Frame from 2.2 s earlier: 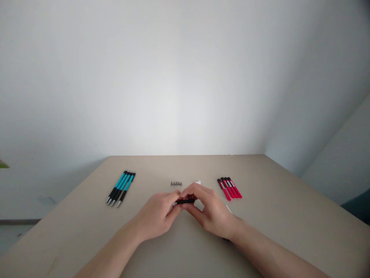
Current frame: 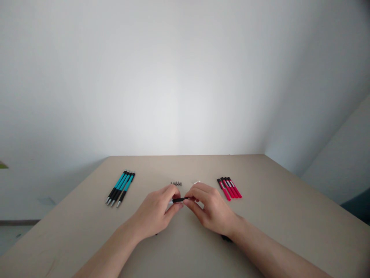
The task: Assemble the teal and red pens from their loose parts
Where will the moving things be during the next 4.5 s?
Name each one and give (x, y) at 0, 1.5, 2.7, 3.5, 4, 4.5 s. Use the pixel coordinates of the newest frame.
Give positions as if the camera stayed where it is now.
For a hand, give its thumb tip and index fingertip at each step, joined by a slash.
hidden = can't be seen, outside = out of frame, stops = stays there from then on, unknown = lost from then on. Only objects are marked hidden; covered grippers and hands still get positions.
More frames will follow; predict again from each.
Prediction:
left hand: (179, 202)/(177, 203) (179, 203)/(176, 209) (179, 206)/(178, 213) (181, 204)/(176, 214) (175, 197)/(173, 208) (173, 195)/(170, 207)
right hand: (186, 202)/(186, 204) (185, 206)/(185, 208) (187, 206)/(191, 213) (187, 206)/(194, 215) (200, 187)/(193, 187) (192, 202)/(183, 192)

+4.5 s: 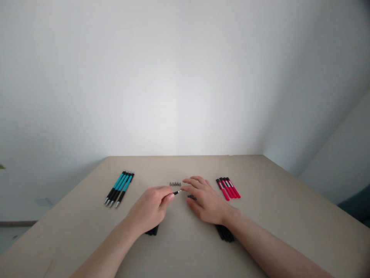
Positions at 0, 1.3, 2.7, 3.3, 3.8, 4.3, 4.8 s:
thin black pen tube: (175, 193) (167, 205) (171, 193) (172, 194) (172, 195) hidden hidden
black rubber pen grip: hidden hidden (186, 190) (186, 192) (186, 193) (182, 196) (178, 193)
left hand: (171, 193)/(168, 206) (162, 213)/(158, 219) (173, 194)/(167, 207) (173, 196)/(175, 201) (173, 197)/(175, 202) (176, 200)/(182, 194) (176, 196)/(180, 196)
right hand: (191, 200)/(181, 191) (191, 196)/(184, 191) (189, 193)/(184, 190) (189, 194)/(184, 192) (187, 195)/(184, 195) (182, 200)/(179, 197) (187, 194)/(183, 191)

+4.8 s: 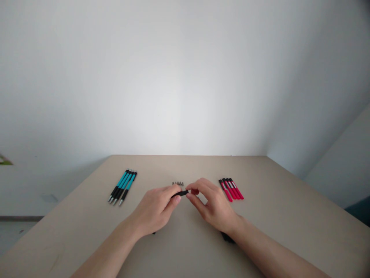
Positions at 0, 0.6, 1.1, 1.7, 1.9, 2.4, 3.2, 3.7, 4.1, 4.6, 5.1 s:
black rubber pen grip: (182, 194) (180, 197) (179, 197) (180, 198) (180, 198) (179, 199) (175, 190) stops
left hand: (180, 197)/(184, 197) (180, 201)/(179, 204) (181, 202)/(178, 202) (181, 202)/(178, 201) (180, 204)/(179, 200) (180, 207)/(180, 201) (177, 192)/(175, 195) (173, 187)/(175, 190) (173, 187)/(174, 196) (174, 186)/(174, 194) (174, 189)/(174, 197)
right hand: (190, 196)/(187, 192) (189, 199)/(186, 197) (188, 201)/(184, 196) (186, 201)/(184, 198) (186, 201)/(185, 200) (186, 201)/(186, 203) (188, 194)/(185, 188) (184, 203)/(179, 187) (183, 204)/(179, 189) (183, 206)/(180, 187) (189, 200)/(181, 183)

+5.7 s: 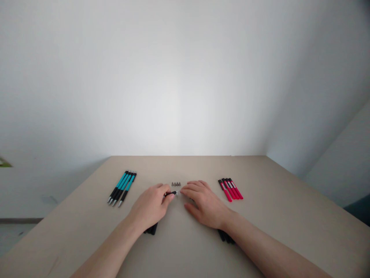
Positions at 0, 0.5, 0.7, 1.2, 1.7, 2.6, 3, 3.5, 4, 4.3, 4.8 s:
white pen barrel: hidden (165, 199) (165, 200) (164, 197) (166, 200) (168, 201) (167, 201) (169, 194) (173, 185) stops
black rubber pen grip: (171, 193) (173, 195) (173, 197) (171, 193) (174, 197) (175, 197) (175, 198) (181, 192) (189, 185) stops
silver cone pen tip: hidden hidden hidden hidden (184, 193) (183, 196) (183, 196) (189, 191) (194, 186) stops
left hand: (171, 195)/(170, 198) (171, 199)/(175, 199) (173, 199)/(176, 202) (173, 196)/(174, 199) (176, 199)/(177, 202) (179, 198)/(179, 201) (178, 198)/(178, 203) (175, 196)/(175, 195) (169, 181)/(169, 187) (169, 180)/(164, 195) (169, 180)/(165, 191)
right hand: (187, 204)/(179, 194) (187, 210)/(175, 203) (186, 211)/(173, 202) (185, 197)/(178, 199) (185, 194)/(181, 191) (184, 198)/(179, 196) (183, 197)/(183, 200) (190, 192)/(189, 198) (198, 184)/(199, 194) (198, 184)/(196, 189) (195, 186)/(194, 189)

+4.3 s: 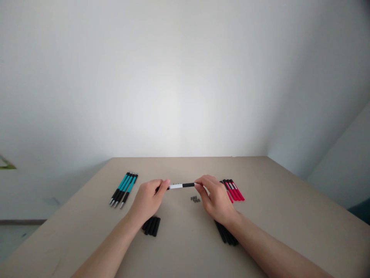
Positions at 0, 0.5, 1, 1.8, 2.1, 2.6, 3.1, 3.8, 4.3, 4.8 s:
white pen barrel: (173, 187) (172, 184) (172, 184) (171, 186) (171, 186) (173, 187) (172, 184) (166, 184) (160, 188) (161, 185)
black rubber pen grip: (188, 185) (187, 185) (188, 186) (186, 187) (186, 188) (188, 188) (188, 187) (183, 189) (171, 192) (176, 196)
silver cone pen tip: (196, 184) (195, 186) hidden hidden hidden hidden hidden hidden (179, 197) (184, 203)
left hand: (169, 181)/(164, 196) (168, 180)/(165, 191) (168, 179)/(167, 184) (166, 176)/(166, 183) (168, 179)/(167, 188) (167, 179)/(167, 190) (164, 176)/(163, 185) (148, 167)/(157, 172) (145, 173)/(146, 167) (157, 177)/(158, 168)
right hand: (197, 184)/(196, 189) (195, 186)/(194, 189) (194, 187)/(197, 197) (193, 187)/(197, 198) (192, 189)/(201, 202) (194, 187)/(205, 200) (194, 188)/(204, 199) (187, 193)/(196, 203) (193, 190)/(193, 203) (182, 209)/(185, 210)

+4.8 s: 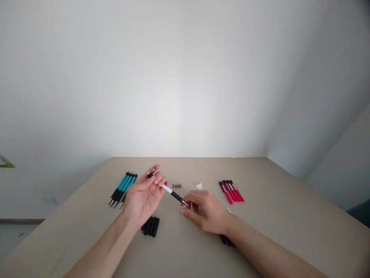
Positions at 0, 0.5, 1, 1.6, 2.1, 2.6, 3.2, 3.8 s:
white pen barrel: (162, 185) (164, 186) (177, 187) (177, 190) (171, 173) (129, 166) (118, 178) (119, 177)
black rubber pen grip: (177, 196) (172, 207) (181, 208) (181, 212) (171, 197) hidden hidden hidden
silver cone pen tip: (185, 203) (178, 220) hidden hidden (171, 208) hidden hidden hidden
left hand: (157, 177)/(158, 168) (169, 178)/(159, 170) (181, 191)/(175, 170) (182, 193)/(175, 175) (173, 182)/(175, 176) (124, 175)/(127, 174) (114, 186)/(115, 184) (114, 183)/(114, 180)
right hand: (182, 210)/(186, 211) (181, 219)/(181, 214) (183, 218)/(194, 223) (182, 221)/(194, 224) (185, 209)/(185, 214) (185, 206)/(185, 211) (185, 206)/(188, 215) (185, 207)/(187, 214)

